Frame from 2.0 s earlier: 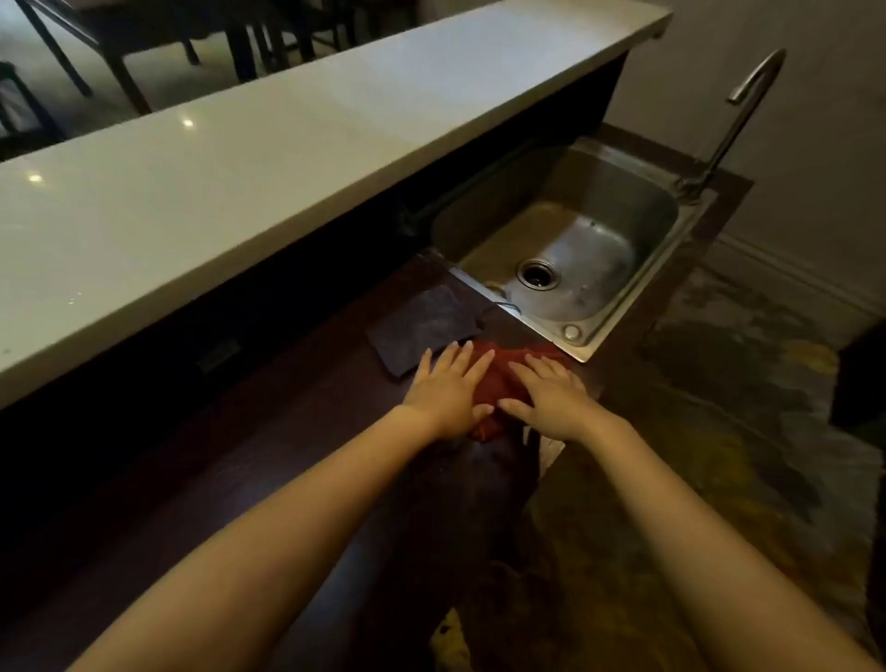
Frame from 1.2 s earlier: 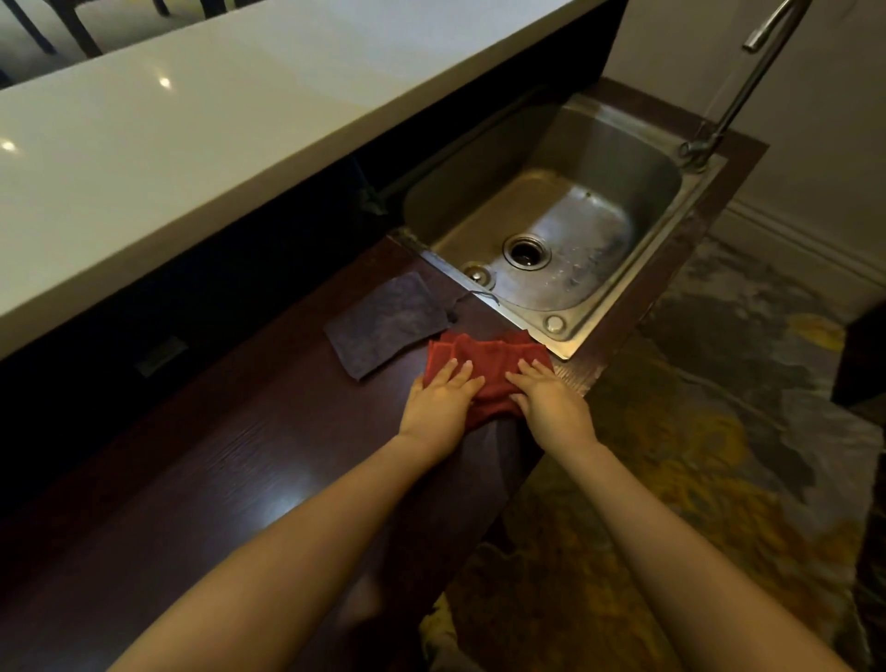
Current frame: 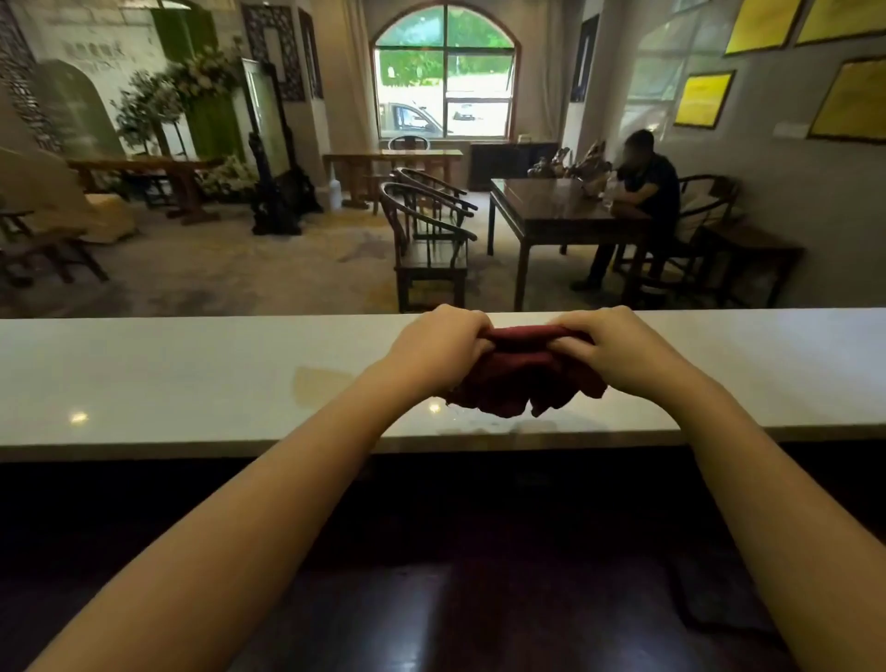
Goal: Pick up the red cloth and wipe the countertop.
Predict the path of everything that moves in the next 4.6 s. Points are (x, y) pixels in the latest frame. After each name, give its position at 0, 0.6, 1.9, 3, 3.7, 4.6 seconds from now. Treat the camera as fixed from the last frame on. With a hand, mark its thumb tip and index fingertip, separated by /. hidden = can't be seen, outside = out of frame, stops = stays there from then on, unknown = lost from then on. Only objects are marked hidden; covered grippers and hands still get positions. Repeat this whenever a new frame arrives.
red cloth: (526, 367) (474, 307) (479, 371) (377, 376) (296, 376) (309, 381)
left hand: (494, 335)/(495, 333) (446, 290)/(447, 297) (326, 350)/(328, 325) (274, 367)/(274, 351) (229, 375)/(232, 357) (245, 381)/(230, 368)
right hand: (550, 338)/(531, 334) (488, 283)/(476, 282) (434, 371)/(452, 347) (328, 371)/(352, 346) (239, 381)/(268, 354) (254, 389)/(276, 362)

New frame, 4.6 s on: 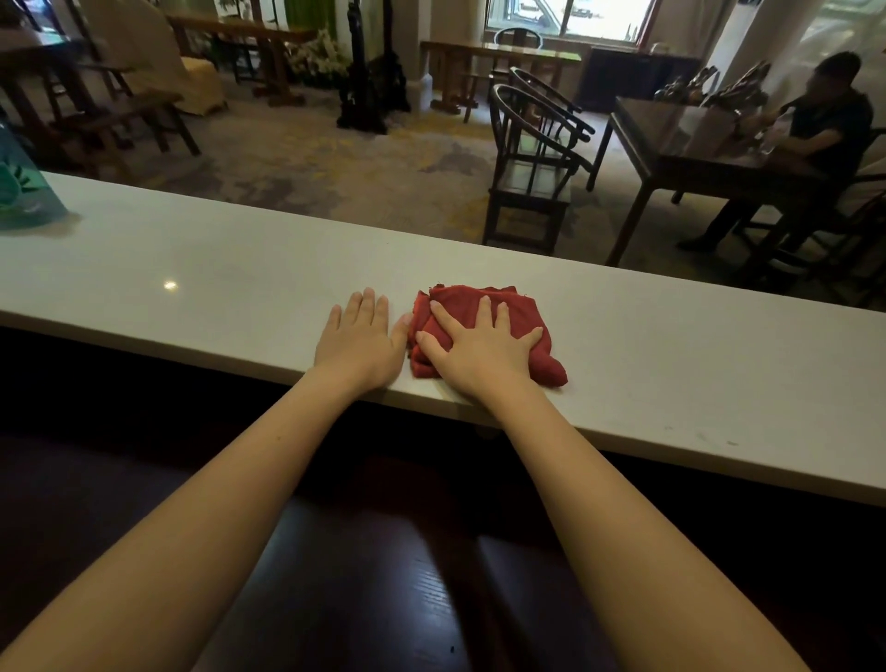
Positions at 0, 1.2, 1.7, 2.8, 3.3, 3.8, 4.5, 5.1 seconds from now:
red cloth: (479, 330) (706, 377) (745, 373) (648, 385) (653, 396) (704, 394) outside outside
left hand: (404, 315)/(379, 292) (584, 383)/(542, 339) (584, 383)/(542, 339) (578, 377)/(543, 338) (663, 461)/(651, 370) (661, 399)/(664, 382) outside outside
right hand: (421, 330)/(438, 297) (668, 378)/(673, 338) (706, 365)/(715, 333) (612, 395)/(618, 353) (700, 458)/(700, 397) (779, 418)/(759, 399) outside outside

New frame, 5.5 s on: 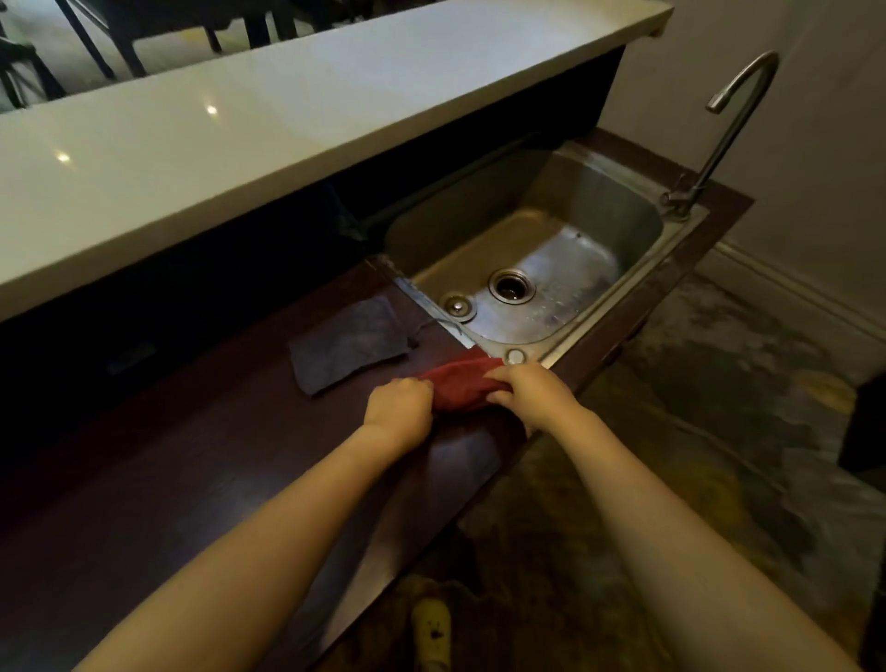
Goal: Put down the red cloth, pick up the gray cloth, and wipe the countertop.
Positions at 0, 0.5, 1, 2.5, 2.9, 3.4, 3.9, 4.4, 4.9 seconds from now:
red cloth: (461, 382) (448, 394) (437, 408) (437, 408) (437, 408) hidden hidden hidden hidden
gray cloth: (349, 344) (349, 344) (349, 344) (267, 321) outside outside outside outside outside
left hand: (428, 405)/(424, 394) (459, 444)/(430, 389) (351, 339)/(323, 272) (251, 331)/(252, 315) outside outside outside outside outside
right hand: (488, 397)/(480, 378) (447, 425)/(459, 376) (363, 324)/(374, 270) (276, 318)/(274, 313) outside outside outside outside outside

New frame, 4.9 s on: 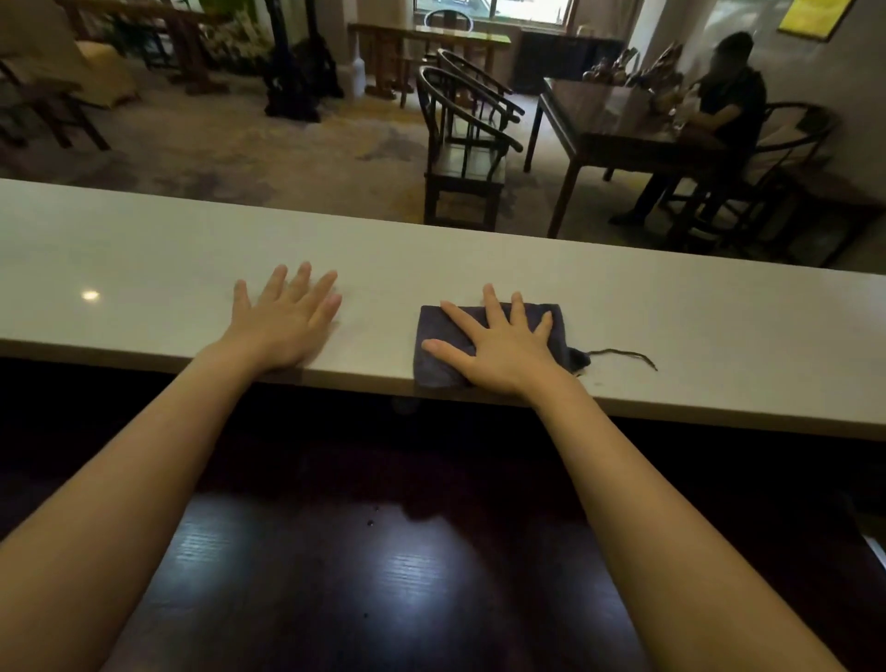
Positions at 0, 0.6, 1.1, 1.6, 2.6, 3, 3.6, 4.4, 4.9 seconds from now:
gray cloth: (490, 344) (362, 308) (482, 281) (474, 317) (234, 282) (241, 295) (364, 314) (614, 337) (614, 339)
left hand: (333, 300)/(330, 269) (296, 295)/(295, 271) (331, 316)/(304, 274) (329, 317)/(301, 272) (151, 284)/(152, 262) (158, 285)/(161, 270) (297, 311)/(284, 287) (393, 326)/(351, 290) (395, 325)/(351, 289)
right hand: (430, 341)/(442, 297) (304, 307)/(302, 273) (438, 271)/(445, 251) (422, 302)/(436, 274) (160, 276)/(190, 247) (169, 288)/(191, 260) (301, 309)/(310, 278) (563, 324)/(563, 293) (557, 326)/(569, 295)

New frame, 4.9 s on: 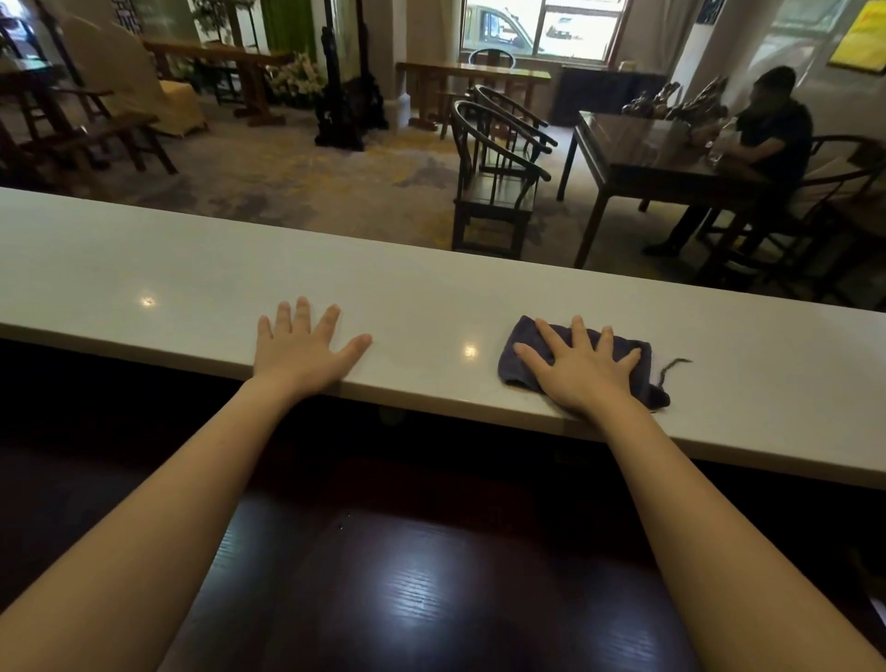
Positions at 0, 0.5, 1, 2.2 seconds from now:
gray cloth: (576, 360) (497, 357) (511, 370) outside
left hand: (365, 335)/(334, 301) (385, 323)/(369, 284) (499, 397)/(506, 356) outside/(883, 572)
right hand: (519, 345)/(540, 316) (456, 337)/(477, 315) (537, 399)/(528, 362) outside

